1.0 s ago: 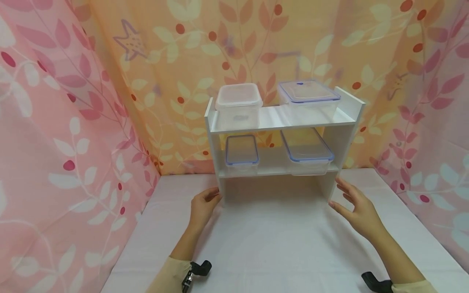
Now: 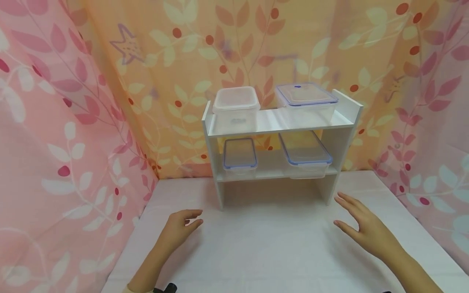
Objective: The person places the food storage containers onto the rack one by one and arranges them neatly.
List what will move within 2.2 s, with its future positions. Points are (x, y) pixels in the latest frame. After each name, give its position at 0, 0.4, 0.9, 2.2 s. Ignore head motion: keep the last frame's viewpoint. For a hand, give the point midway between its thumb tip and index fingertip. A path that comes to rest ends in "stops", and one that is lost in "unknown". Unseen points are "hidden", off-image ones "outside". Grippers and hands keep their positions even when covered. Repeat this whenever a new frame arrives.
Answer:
left hand: (201, 219) (192, 225) (190, 224) (189, 229)
right hand: (336, 213) (341, 216) (350, 221) (360, 222)

